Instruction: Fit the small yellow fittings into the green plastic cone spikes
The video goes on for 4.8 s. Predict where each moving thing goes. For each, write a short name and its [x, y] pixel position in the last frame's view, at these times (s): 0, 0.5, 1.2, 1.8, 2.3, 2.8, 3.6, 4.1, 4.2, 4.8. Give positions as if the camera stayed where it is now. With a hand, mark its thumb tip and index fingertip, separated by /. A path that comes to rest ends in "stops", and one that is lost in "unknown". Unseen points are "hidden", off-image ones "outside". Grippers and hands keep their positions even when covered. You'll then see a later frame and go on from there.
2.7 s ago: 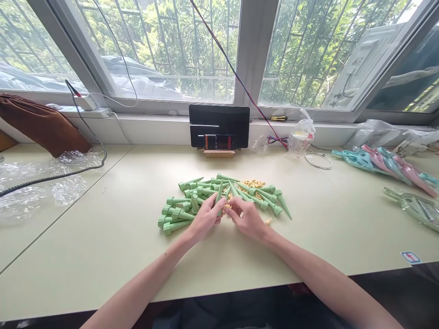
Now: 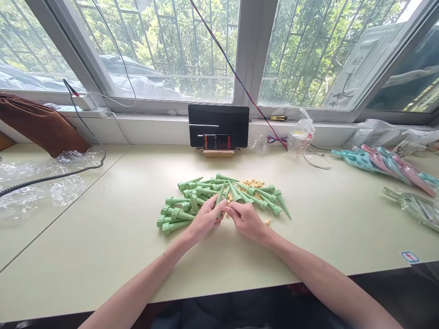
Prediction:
green plastic cone spike: [219, 198] [220, 198] [225, 200] [233, 203] [273, 176] [269, 181] stops
left hand: [229, 200]/[223, 208] [229, 200]/[224, 209] [232, 206]/[227, 213] [233, 209]/[232, 204] [232, 209]/[233, 213] [232, 209]/[232, 214] [232, 209]/[227, 220] [232, 212]/[232, 218] [232, 213]/[232, 219] [234, 213]/[226, 225]
right hand: [228, 208]/[235, 219] [227, 208]/[234, 220] [232, 200]/[230, 198] [242, 193]/[241, 198] [275, 168]/[275, 173] [270, 172]/[270, 179] [271, 169]/[277, 162] [240, 195]/[238, 195] [239, 197]/[236, 195] [240, 201]/[233, 199]

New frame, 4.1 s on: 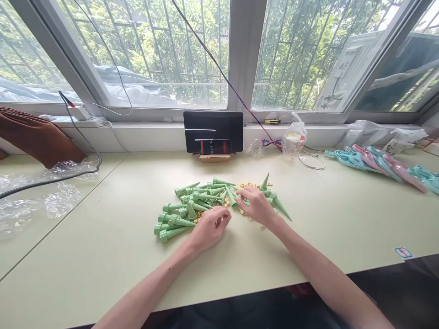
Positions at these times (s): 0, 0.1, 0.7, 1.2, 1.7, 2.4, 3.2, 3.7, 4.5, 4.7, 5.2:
green plastic cone spike: [231, 196] [231, 196] [231, 196] [232, 199] [230, 199] [225, 197] [219, 196] stops
small yellow fitting: hidden hidden hidden hidden hidden hidden hidden hidden [221, 213] [223, 212] [227, 202]
left hand: [230, 216]/[230, 222] [230, 217]/[230, 223] [231, 217]/[225, 229] [232, 218]/[224, 230] [229, 210]/[228, 216] [227, 205]/[233, 208] [219, 199]/[226, 199] [216, 197]/[222, 198] [216, 198]/[221, 202] stops
right hand: [237, 198]/[235, 199] [236, 201]/[234, 199] [238, 205]/[231, 203] [244, 203]/[237, 206] [238, 204]/[236, 204] [230, 213]/[227, 208] [234, 208]/[230, 206] [227, 218]/[221, 216] [224, 217]/[222, 222] [225, 216]/[227, 223] [231, 205]/[229, 209]

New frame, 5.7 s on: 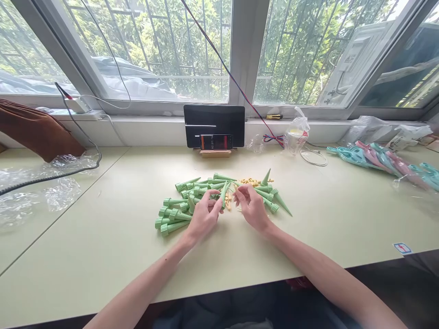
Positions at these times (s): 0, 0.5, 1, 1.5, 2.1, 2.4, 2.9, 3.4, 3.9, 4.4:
green plastic cone spike: [223, 195] [223, 209] [223, 212] [223, 212] [223, 212] [223, 212] [223, 210] [224, 206] [227, 194] [224, 191]
small yellow fitting: [234, 196] [231, 196] [227, 199] [226, 199] [225, 200] [228, 200] [235, 194] stops
left hand: [224, 199]/[222, 196] [229, 213]/[226, 212] [222, 200]/[219, 209] [222, 201]/[223, 206] [222, 200]/[221, 208] [223, 201]/[222, 211] [230, 213]/[227, 207] [229, 214]/[227, 207] [229, 202]/[227, 202] [229, 204]/[229, 199]
right hand: [237, 192]/[237, 194] [234, 196]/[232, 199] [233, 203]/[228, 206] [232, 200]/[228, 201] [228, 205]/[226, 200] [230, 201]/[229, 202] [235, 195]/[235, 197] stops

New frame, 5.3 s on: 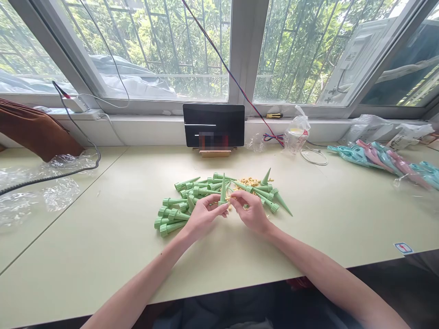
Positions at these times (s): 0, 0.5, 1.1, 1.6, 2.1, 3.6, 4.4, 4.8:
right hand: [231, 200]/[229, 199] [232, 199]/[230, 199] [231, 199]/[230, 200] [231, 199]/[231, 203] [231, 199]/[227, 193] [231, 198]/[234, 209] [230, 203]/[228, 207] [231, 200]/[228, 200]

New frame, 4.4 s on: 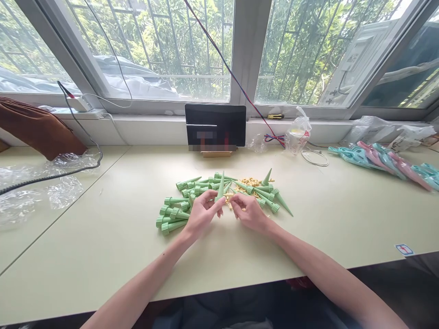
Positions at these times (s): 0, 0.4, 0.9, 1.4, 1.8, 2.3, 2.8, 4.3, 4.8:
right hand: [231, 203]/[229, 206] [232, 200]/[229, 200] [230, 202]/[235, 204] [231, 201]/[230, 197] [231, 201]/[230, 199] [231, 198]/[232, 197] [232, 200]/[229, 197] [233, 201]/[232, 200] [232, 202]/[232, 201]

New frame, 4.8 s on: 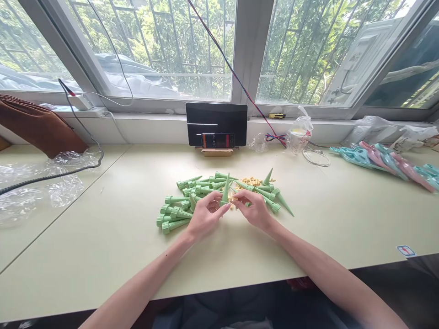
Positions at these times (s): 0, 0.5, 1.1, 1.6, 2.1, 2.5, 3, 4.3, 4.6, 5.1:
green plastic cone spike: [226, 191] [227, 193] [227, 190] [228, 192] [228, 195] [227, 198] [225, 203] [225, 207] [225, 205] [225, 197]
left hand: [231, 205]/[228, 202] [230, 206]/[228, 199] [231, 203]/[227, 197] [232, 206]/[228, 199] [230, 206]/[230, 202] [230, 205]/[230, 197] [227, 195]/[223, 197] [227, 202]/[225, 195] [225, 197]/[224, 193] [220, 190]/[221, 202]

